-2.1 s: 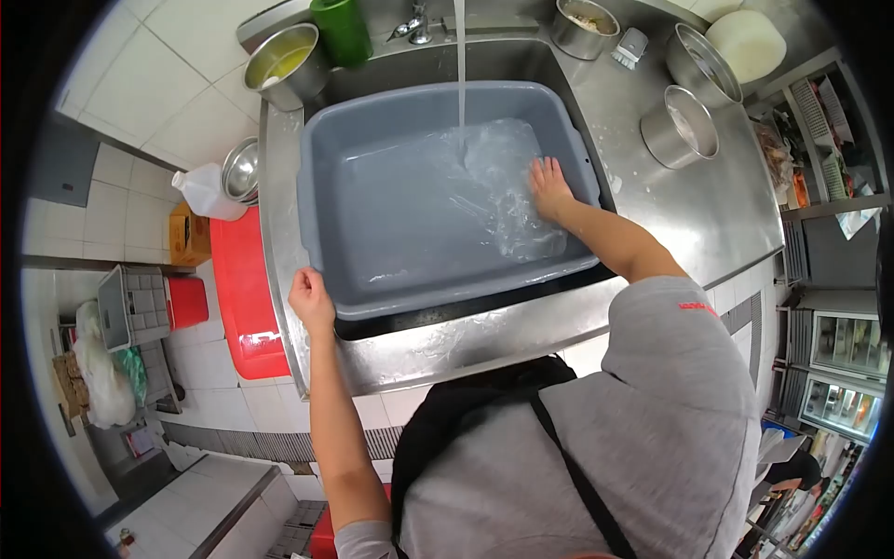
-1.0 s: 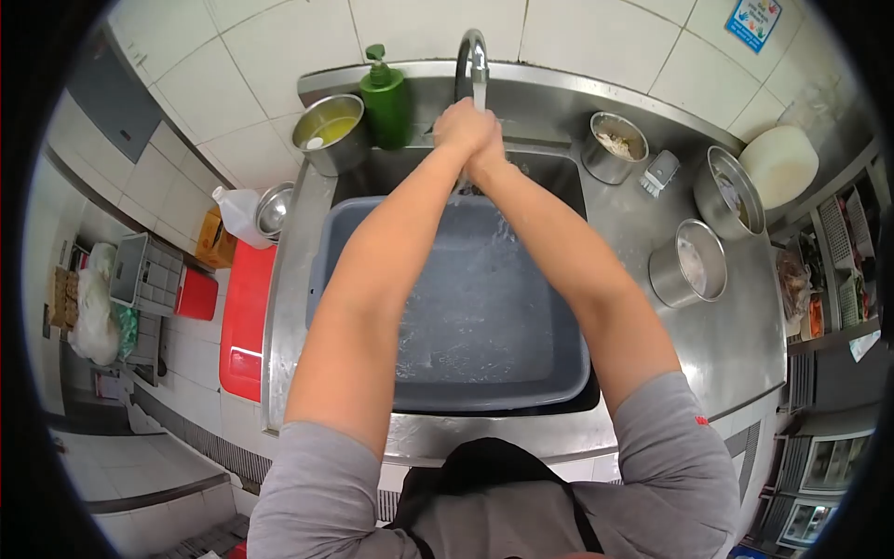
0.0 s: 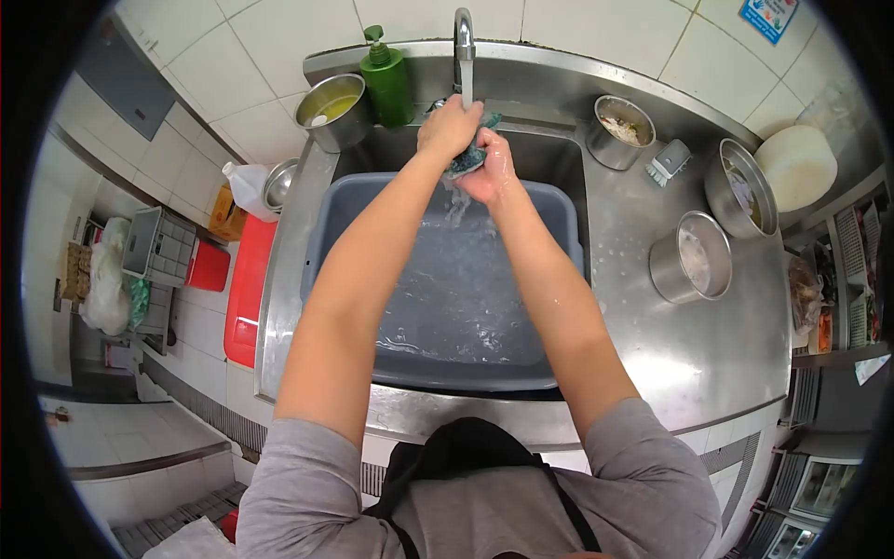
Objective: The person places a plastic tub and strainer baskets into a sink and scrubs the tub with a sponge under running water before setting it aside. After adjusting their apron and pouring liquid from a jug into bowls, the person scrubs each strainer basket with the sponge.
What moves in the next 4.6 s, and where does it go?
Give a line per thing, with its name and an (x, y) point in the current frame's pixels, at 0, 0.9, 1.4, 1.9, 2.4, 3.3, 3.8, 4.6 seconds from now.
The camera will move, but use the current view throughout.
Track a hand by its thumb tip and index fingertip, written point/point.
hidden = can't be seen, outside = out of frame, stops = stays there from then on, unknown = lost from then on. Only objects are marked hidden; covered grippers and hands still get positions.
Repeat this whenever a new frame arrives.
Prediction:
gray plastic tub: (444, 282) (444, 282) (444, 282) (444, 282) (444, 282) (433, 283) (443, 287) (512, 252)
green and gray sponge: (468, 151) (616, 164) (699, 274) stops
left hand: (479, 100)/(459, 102) (523, 204)/(517, 202) (514, 266)/(506, 240) (407, 292)/(411, 264) (406, 256)/(396, 233) (473, 362)/(478, 339) (328, 328)/(327, 309) (420, 289)/(421, 280)
right hand: (477, 129)/(465, 121) (620, 189)/(641, 163) (565, 268)/(564, 255) (471, 300)/(458, 282) (491, 254)/(500, 244) (409, 193)/(386, 182) (559, 210)/(567, 181) (607, 129)/(611, 115)

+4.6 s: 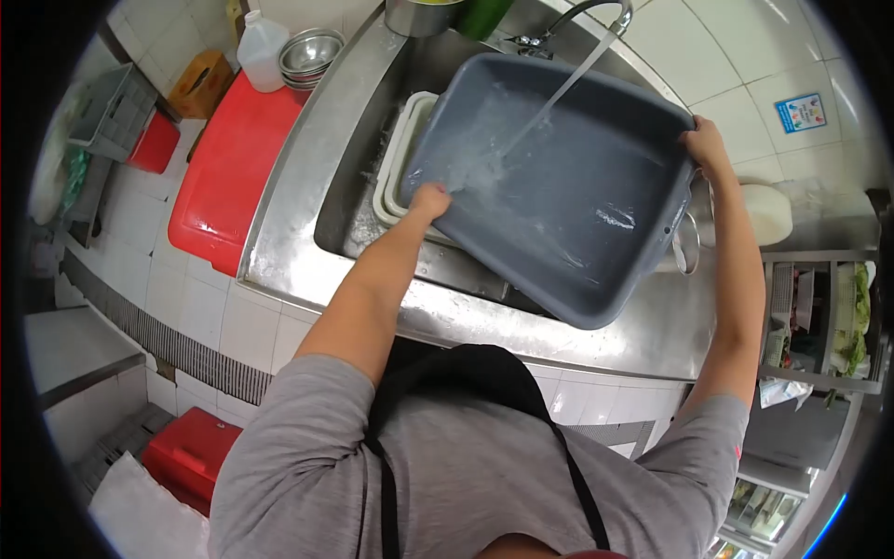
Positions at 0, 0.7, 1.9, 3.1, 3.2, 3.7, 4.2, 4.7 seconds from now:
gray plastic tub: (552, 184) (569, 143) (504, 161) (480, 138) (478, 141) (460, 137) (486, 126) (529, 123)
left hand: (441, 194)/(439, 185) (429, 190)/(431, 189) (401, 69)/(392, 65) (385, 130)/(367, 128) (377, 137)/(363, 132) (396, 158)/(388, 143) (432, 212)/(423, 206) (359, 125)/(334, 124)
right hand: (683, 133)/(684, 124) (788, 70)/(799, 46) (661, 182)/(673, 179) (377, 159)/(367, 158) (401, 200)/(397, 189) (537, 208)/(553, 207) (541, 181)/(547, 184) (576, 198)/(562, 206)

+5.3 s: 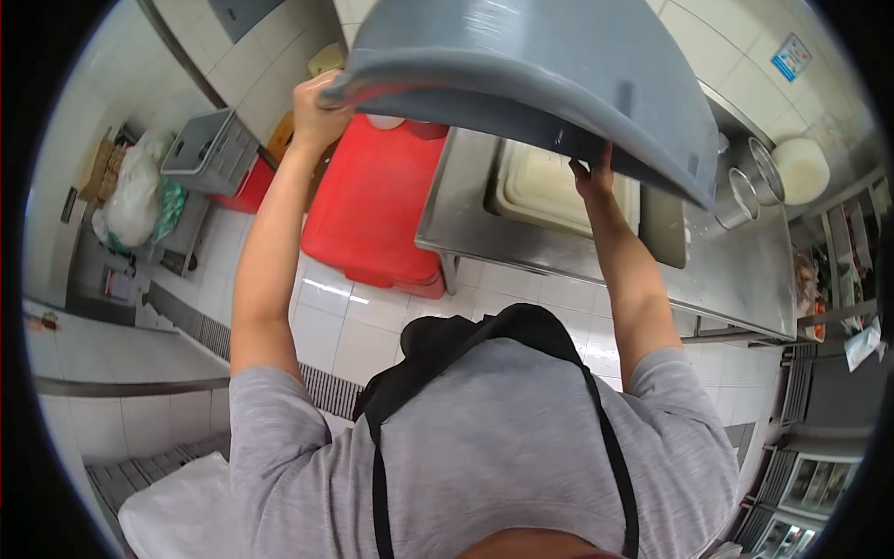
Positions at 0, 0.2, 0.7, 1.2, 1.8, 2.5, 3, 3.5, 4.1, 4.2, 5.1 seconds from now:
gray plastic tub: (524, 87) (359, 95) (291, 213) (353, 205) (363, 217) stops
left hand: (355, 86)/(354, 81) (229, 159)/(224, 149) (279, 288)/(276, 288) (348, 292)/(349, 309) (401, 345)/(399, 348) (455, 337)/(436, 336) (389, 332)/(383, 320) (392, 328)/(387, 314) (509, 352)/(514, 345) (514, 357)/(522, 351) (544, 353)/(552, 340)
right hand: (607, 140)/(599, 137) (508, 79)/(511, 90) (469, 122)/(475, 108) (617, 386)/(619, 384) (537, 341)/(541, 356) (566, 368)/(573, 381) (537, 369)/(539, 392) (547, 363)/(549, 365) (554, 381)/(552, 382) (554, 378)/(551, 379) (554, 367)/(555, 365)

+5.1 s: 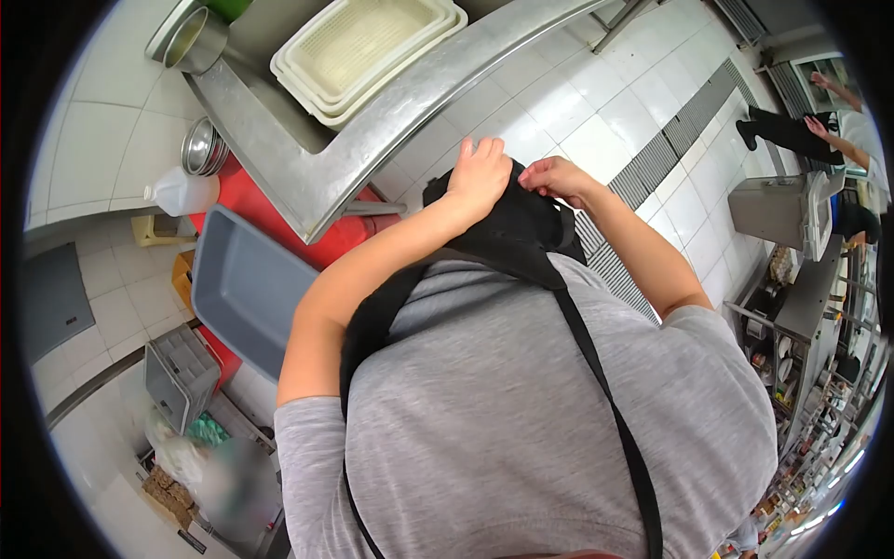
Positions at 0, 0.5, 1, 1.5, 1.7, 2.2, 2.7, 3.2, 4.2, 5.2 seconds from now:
left hand: (501, 181)/(492, 165) (470, 193)/(465, 188) (459, 176)/(465, 177) (488, 196)/(489, 197) (479, 190)/(482, 191) (494, 201)/(484, 186) (460, 184)/(465, 177) (384, 162)/(384, 151) (517, 86)/(510, 86) (499, 88)/(498, 94)
right hand: (523, 182)/(522, 178) (518, 179)/(510, 165) (508, 185)/(497, 180) (550, 193)/(546, 186) (537, 192)/(534, 186) (528, 194)/(534, 192) (556, 203)/(561, 194) (508, 181)/(481, 191) (518, 70)/(518, 74) (511, 77)/(513, 85)

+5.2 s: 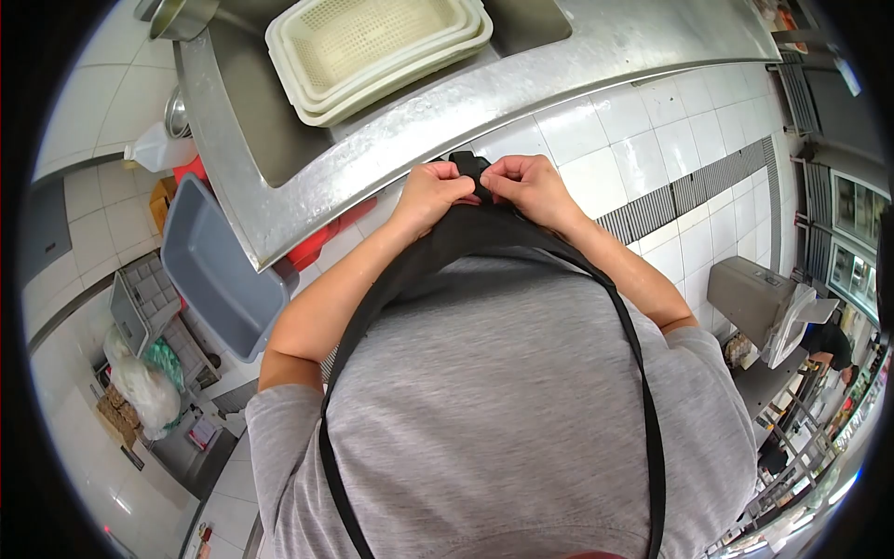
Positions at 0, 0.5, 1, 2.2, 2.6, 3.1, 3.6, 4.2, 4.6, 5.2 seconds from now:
left hand: (471, 178)/(466, 187) (475, 176)/(476, 181) (519, 194)/(526, 188) (587, 271)/(597, 265) (581, 272)/(593, 268) (576, 296)/(584, 289) (543, 343)/(546, 331) (411, 321)/(424, 289) (216, 289)/(211, 282) (266, 333)/(266, 331)
right hand: (485, 175)/(486, 182) (494, 165)/(496, 173) (583, 199)/(562, 179) (734, 310)/(733, 280) (707, 350)/(710, 319) (610, 401)/(615, 374) (656, 366)/(661, 340) (436, 388)/(451, 358) outside (134, 146)/(137, 139)

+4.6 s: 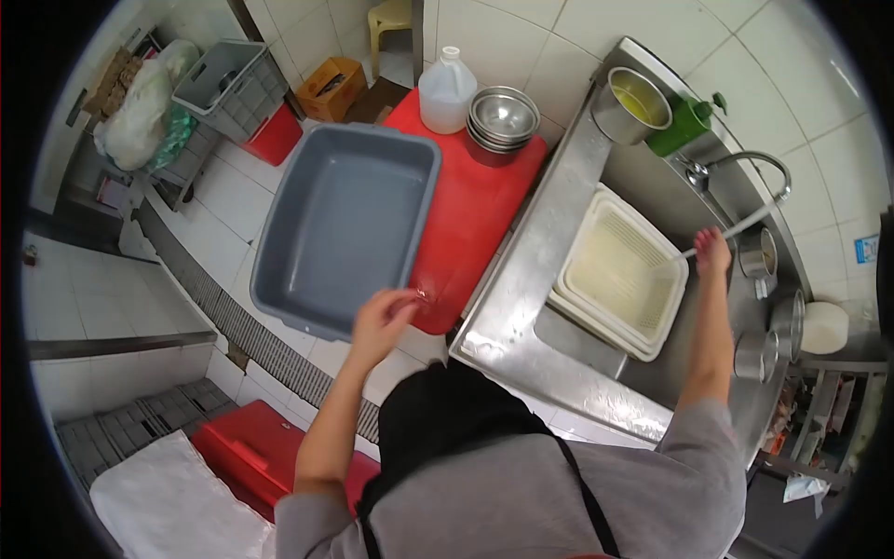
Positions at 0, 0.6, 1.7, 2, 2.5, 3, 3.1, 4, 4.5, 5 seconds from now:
translucent plastic jug: (447, 92) (447, 92) (728, 274) (736, 424) (720, 473) (756, 436) (757, 433) (764, 417) (753, 409) (716, 224)
white jug cap: (450, 53) (450, 53) (728, 262) (791, 375) (758, 400) (728, 285) (725, 282) (757, 342) (792, 372) (790, 135)
left hand: (410, 310)/(413, 298) (351, 356)/(348, 351) (368, 320)/(330, 332) (704, 330)/(725, 296) (772, 394)/(755, 389) (739, 272)/(729, 275) (735, 271)/(724, 275) (767, 324)/(750, 333) (798, 361)/(783, 350) (761, 105)/(783, 78)
right hand: (710, 231)/(707, 232) (474, 70)/(478, 70) (831, 175)/(817, 203) (783, 392)/(782, 397) (759, 441)/(753, 443) (777, 398)/(777, 401) (776, 395)/(778, 398) (793, 379)/(790, 388) (784, 384)/(780, 382) (796, 165)/(779, 187)

